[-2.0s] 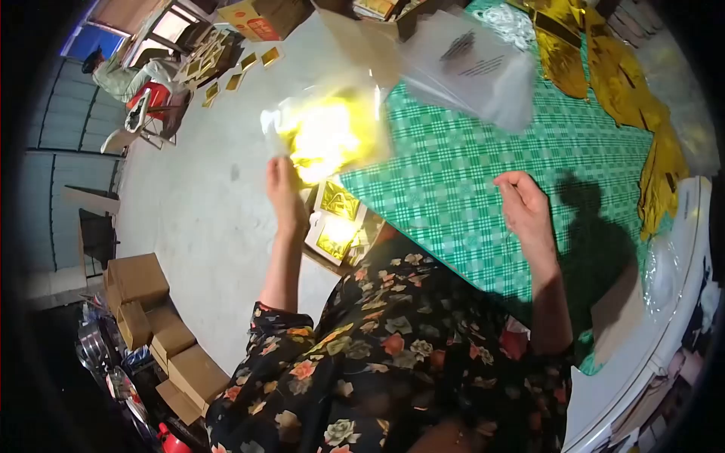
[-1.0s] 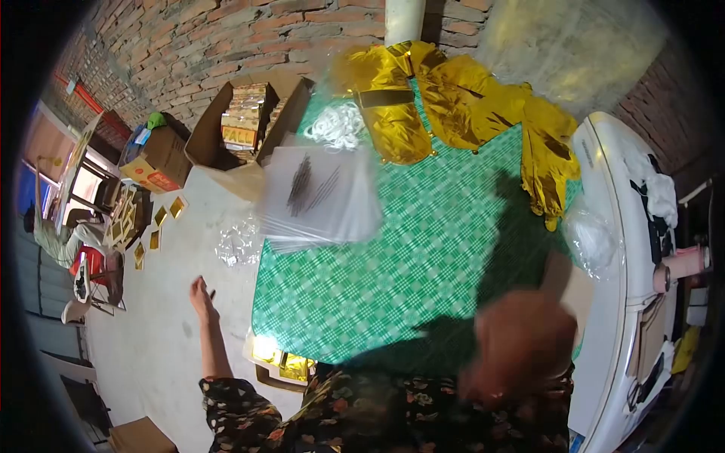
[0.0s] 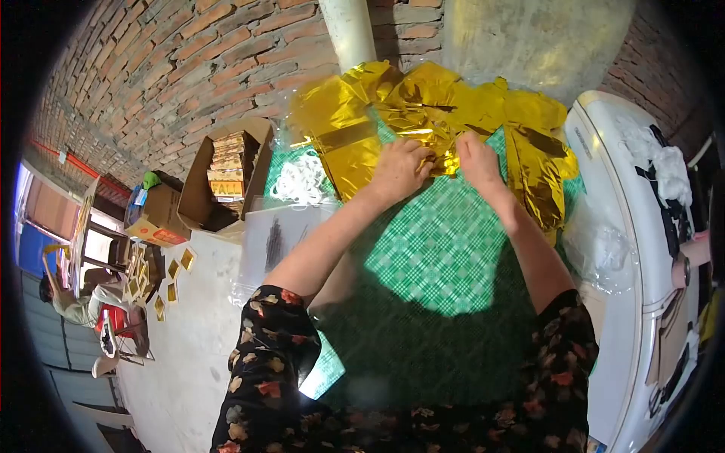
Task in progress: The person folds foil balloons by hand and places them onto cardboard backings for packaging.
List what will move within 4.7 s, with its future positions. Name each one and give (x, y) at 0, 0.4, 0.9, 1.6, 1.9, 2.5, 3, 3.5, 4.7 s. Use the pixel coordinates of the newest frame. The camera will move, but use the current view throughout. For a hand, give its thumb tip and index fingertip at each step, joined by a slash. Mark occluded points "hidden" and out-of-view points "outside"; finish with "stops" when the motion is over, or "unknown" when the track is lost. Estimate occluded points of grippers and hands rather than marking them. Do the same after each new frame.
gold foil letter A balloon: (424, 119) (438, 98) (514, 46) (538, 190) (502, 207) (445, 262) (424, 230) (395, 199) (437, 304)
left hand: (429, 165)/(430, 153) (441, 143)/(436, 126) (465, 128)/(447, 104) (457, 107)/(437, 91) (489, 141)/(503, 97) (438, 174)/(397, 182) (369, 111)/(366, 87) (381, 82)/(368, 59) (402, 393)/(396, 358)
right hand: (456, 139)/(462, 142) (465, 60)/(474, 66) outside (586, 158)/(582, 146) (546, 147)/(534, 137) (494, 256)/(490, 218) (476, 265)/(463, 238) (451, 249)/(453, 252) (508, 206)/(509, 187)

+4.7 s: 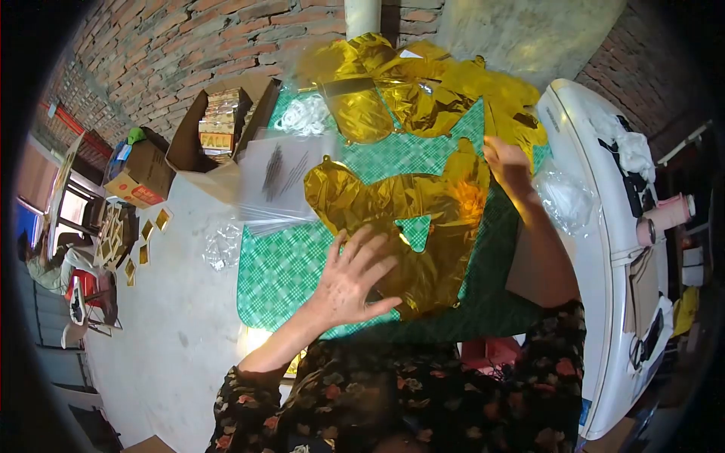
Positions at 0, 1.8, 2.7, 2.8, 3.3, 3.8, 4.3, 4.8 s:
gold foil letter A balloon: (425, 221) (379, 236) stops
gold foil letter L balloon: (353, 96) (353, 96) (348, 98) (351, 98) (353, 99) (355, 99) (351, 96) (353, 70)
left hand: (397, 299)/(391, 259) (201, 239)/(202, 242) (340, 128)/(335, 107) (356, 132)/(356, 115) (358, 113)/(350, 114) (359, 113)/(351, 113) (360, 109)/(354, 113) (356, 86)/(348, 84)
right hand: (485, 149)/(487, 135) (373, 139)/(370, 125) (366, 120)/(377, 122) (367, 117)/(377, 120) (375, 129)/(376, 124) (370, 134)/(377, 131) (369, 113)/(375, 111) (359, 112)/(356, 101)

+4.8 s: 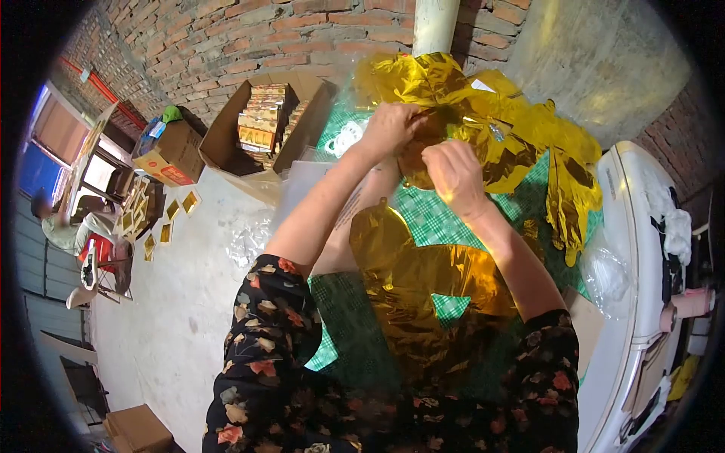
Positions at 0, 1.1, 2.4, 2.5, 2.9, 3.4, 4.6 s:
gold foil letter L balloon: (424, 100) hidden (599, 169) (575, 192) (471, 309) (463, 326) (462, 317)

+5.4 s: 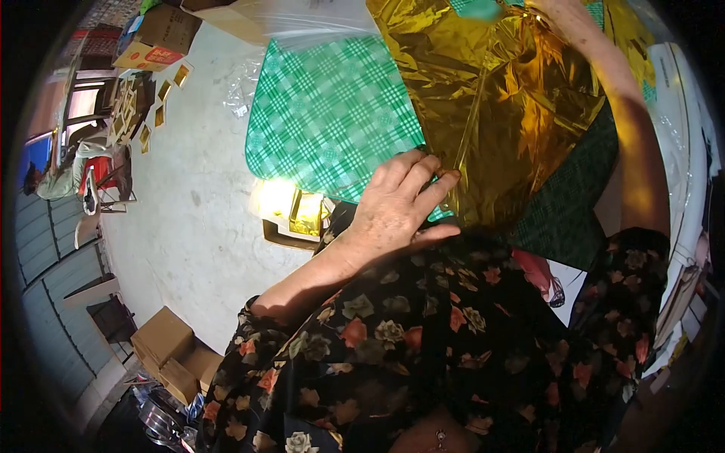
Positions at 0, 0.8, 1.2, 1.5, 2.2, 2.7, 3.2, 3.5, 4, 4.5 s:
left hand: (451, 230)/(456, 176) (445, 215)/(453, 179) (443, 212)/(455, 177) (439, 207)/(452, 179) (431, 211)/(453, 173) stops
right hand: (536, 14)/(530, 7) (528, 11)/outside (537, 14)/outside (534, 15)/(527, 7) (527, 10)/outside (520, 6)/outside (522, 6)/outside stops

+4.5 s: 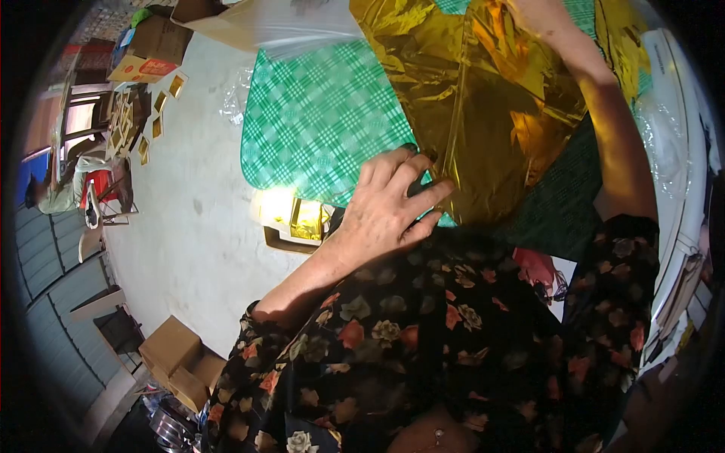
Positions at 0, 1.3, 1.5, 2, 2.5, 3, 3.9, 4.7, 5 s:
gold foil letter L balloon: (504, 111) (517, 105) (518, 107) (531, 100) (539, 106) (530, 110) stops
gold foil letter F balloon: (621, 45) (621, 45) (621, 45) (621, 45) (621, 45) (621, 45) (623, 32) (629, 53) (589, 75)
left hand: (430, 213)/(449, 186) (431, 213)/(449, 189) (433, 216)/(449, 191) (449, 207)/(466, 164) (553, 100)/(559, 64) (535, 100)/(545, 65) (558, 96)/(561, 49) (627, 32)/(612, 47) (597, 30)/(594, 38)
right hand: (514, 1)/outside (559, 121)/(578, 100) (556, 128)/(578, 106) (492, 181)/(514, 125) (481, 180)/(499, 128) (532, 86)/(546, 49) (604, 54)/(605, 56) (636, 51)/(632, 50) (616, 71)/(613, 64)

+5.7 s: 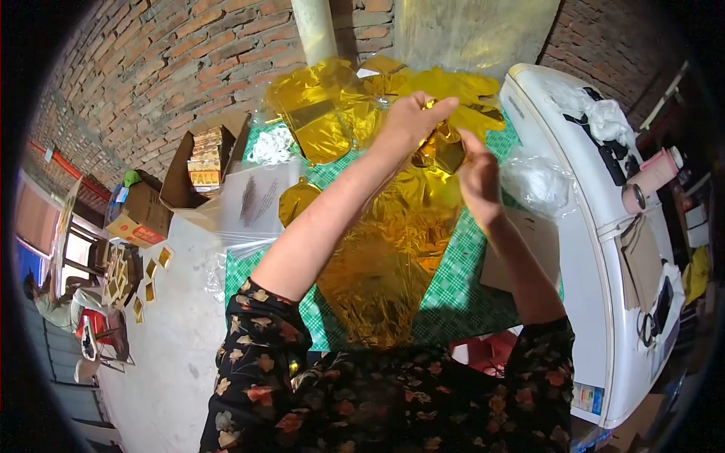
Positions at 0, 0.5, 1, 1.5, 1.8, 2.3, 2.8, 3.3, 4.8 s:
gold foil letter F balloon: (433, 164) (426, 134) (235, 64) (260, 85) (276, 84) (325, 70) (365, 216) (383, 253) (388, 262)
gold foil letter F balloon: hidden (496, 86) (498, 114) (530, 12) (472, 57) (471, 105) (467, 116) stops
left hand: (454, 103)/(441, 115) (385, 64)/(393, 72) (159, 60)/(171, 65) (199, 31)/(207, 34) (213, 33)/(227, 26) (285, 2)/(304, 2) (288, 206)/(289, 195) (353, 322)/(349, 325) (343, 307)/(319, 295)
right hand: (450, 154)/(451, 125) (491, 97)/(482, 100) (509, 103)/(500, 105) (543, 14)/(540, 2) (456, 85)/(449, 66) (452, 99)/(448, 86) (405, 138)/(402, 143) (378, 178)/(389, 171) (355, 184)/(364, 178)

